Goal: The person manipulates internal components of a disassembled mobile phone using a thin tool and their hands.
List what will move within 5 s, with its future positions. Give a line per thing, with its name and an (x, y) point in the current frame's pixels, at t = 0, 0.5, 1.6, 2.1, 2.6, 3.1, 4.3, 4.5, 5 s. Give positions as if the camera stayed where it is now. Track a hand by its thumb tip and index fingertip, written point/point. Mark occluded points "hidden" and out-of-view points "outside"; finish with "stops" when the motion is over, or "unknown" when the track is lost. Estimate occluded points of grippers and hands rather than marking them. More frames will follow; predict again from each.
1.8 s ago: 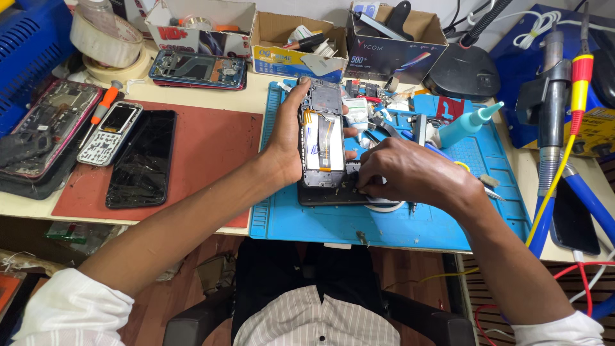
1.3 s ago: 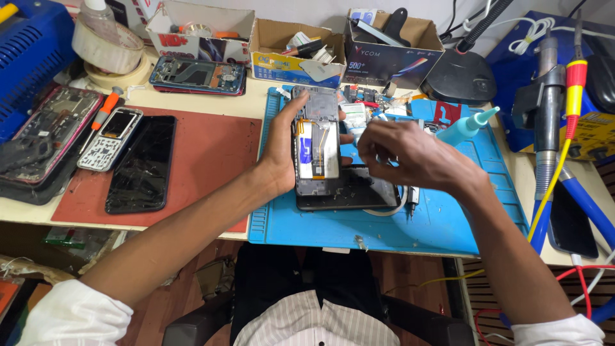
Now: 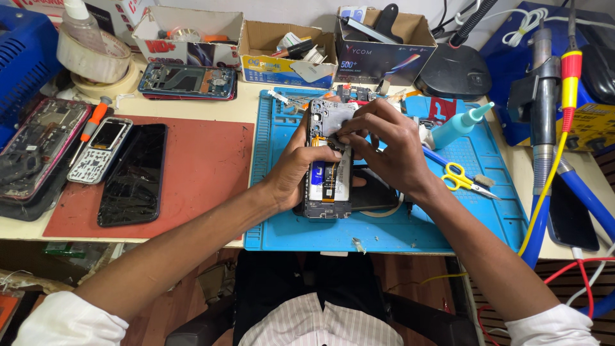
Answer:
gray pen-style electric screwdriver: hidden hidden (408, 163) (402, 138) (367, 104) (422, 95) (420, 113) stops
left hand: (334, 158)/(337, 105) (339, 158)/(335, 105) (335, 141)/(337, 116) (335, 142)/(338, 117) (335, 141)/(328, 107) (338, 140)/(330, 104) (341, 144)/(330, 109) stops
right hand: (349, 140)/(344, 130) (348, 139)/(344, 129) (392, 128)/(399, 118) (395, 145)/(412, 113) (376, 118)/(358, 103) (385, 111)/(399, 94) (370, 129)/(392, 111) stops

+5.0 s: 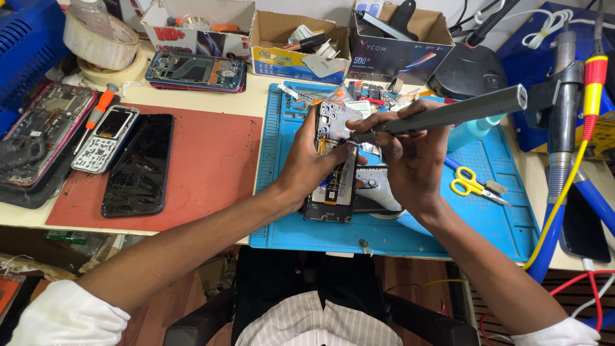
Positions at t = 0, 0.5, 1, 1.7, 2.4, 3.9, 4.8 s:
opened smartphone with exposed white battery: (334, 163) (340, 165) (341, 164) (341, 165) (329, 149) (334, 166) (338, 171)
gray pen-style electric screwdriver: (436, 117) (438, 111) (438, 111) (437, 112) (457, 66) (433, 97) (434, 106)
left hand: (352, 147)/(343, 106) (361, 146)/(348, 106) (358, 144)/(348, 107) (361, 146)/(352, 105) (343, 128)/(328, 82) (362, 156)/(357, 150) (361, 148)/(362, 144)
right hand: (388, 130)/(407, 113) (387, 125)/(408, 111) (383, 126)/(402, 108) (381, 131)/(398, 118) (417, 98)/(421, 79) (403, 111)/(408, 99) (415, 109)/(418, 102)

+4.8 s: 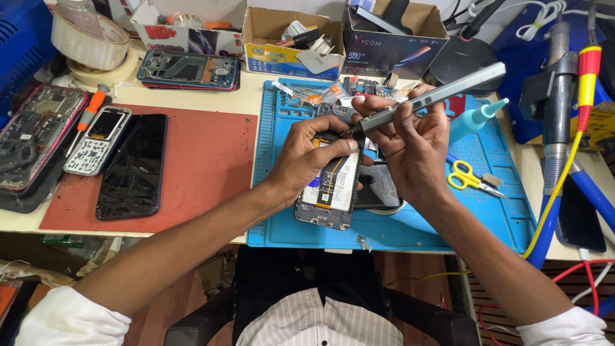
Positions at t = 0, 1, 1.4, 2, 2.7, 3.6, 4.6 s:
opened smartphone with exposed white battery: (332, 168) (334, 171) (330, 167) (323, 156) (321, 155) (324, 164) (309, 148)
gray pen-style electric screwdriver: (427, 100) (465, 97) (462, 90) (461, 91) (432, 98) (401, 97) (369, 144)
left hand: (354, 144)/(355, 141) (353, 146)/(353, 150) (346, 126)/(354, 131) (329, 107)/(350, 114) (353, 139)/(350, 136) (354, 143)/(358, 133) (313, 123)/(301, 94)
right hand: (408, 104)/(411, 96) (425, 97)/(439, 87) (445, 87)/(447, 85) (437, 93)/(447, 65) (383, 120)/(395, 95) (376, 124)/(373, 87) (371, 170)/(372, 153)

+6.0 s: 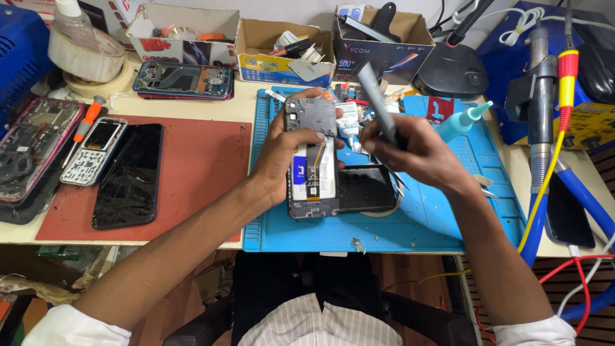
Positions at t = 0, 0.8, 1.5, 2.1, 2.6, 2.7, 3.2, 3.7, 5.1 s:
gray pen-style electric screwdriver: (380, 111) (377, 116) (370, 129) (370, 99) (439, 87) (441, 89) (431, 98) (426, 104) (419, 118)
left hand: (320, 140)/(323, 91) (329, 156)/(336, 105) (332, 155)/(338, 104) (310, 113)/(339, 116) (285, 96)/(340, 118) (284, 96)/(338, 118) (284, 95)/(336, 118) (285, 95)/(337, 120) (286, 96)/(334, 123)
right hand: (367, 149)/(363, 144) (359, 148)/(355, 138) (351, 149)/(349, 136) (358, 149)/(348, 119) (397, 107)/(414, 84) (396, 109)/(414, 87) (381, 120)/(401, 98) (376, 125)/(397, 106) (363, 136)/(384, 121)

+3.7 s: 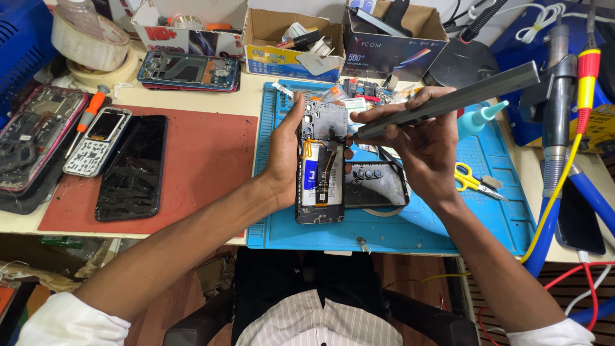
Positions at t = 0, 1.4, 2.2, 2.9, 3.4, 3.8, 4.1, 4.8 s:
gray pen-style electric screwdriver: (444, 105) (435, 119) (428, 117) (424, 112) (425, 113) (417, 112) (440, 106) (419, 92)
left hand: (295, 91)/(348, 119) (296, 93)/(345, 121) (297, 97)/(351, 119) (298, 99)/(352, 127) (297, 98)/(353, 124) (298, 100)/(351, 120) (294, 95)/(354, 117) (287, 90)/(347, 106)
right hand: (389, 125)/(413, 105) (376, 136)/(398, 121) (374, 137)/(392, 121) (369, 139)/(386, 118) (369, 140)/(384, 124) (367, 136)/(380, 121) (381, 129)/(396, 111) (404, 121)/(404, 110)

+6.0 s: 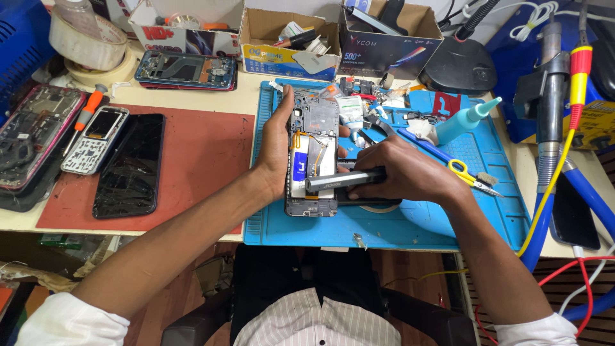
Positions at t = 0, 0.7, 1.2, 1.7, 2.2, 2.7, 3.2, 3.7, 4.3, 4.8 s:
opened smartphone with exposed white battery: (312, 156) (315, 156) (315, 156) (316, 159) (317, 168) stops
gray pen-style electric screwdriver: (351, 179) (339, 185) (341, 195) (381, 71) (375, 88) (376, 91) (374, 91) (403, 62) (453, 84) (446, 92)
left hand: (283, 86)/(337, 104) (285, 87)/(338, 105) (284, 88)/(338, 102) (292, 91)/(341, 100) (292, 88)/(345, 106) (292, 89)/(345, 105) (296, 92)/(343, 111) stops
right hand: (357, 197)/(364, 180) (362, 195)/(356, 182) (365, 201)/(352, 181) (365, 110)/(362, 106) (357, 115)/(352, 109) (356, 117)/(353, 111) (354, 126)/(353, 120) (382, 98)/(380, 61) (394, 98)/(418, 90) (382, 104)/(408, 93)

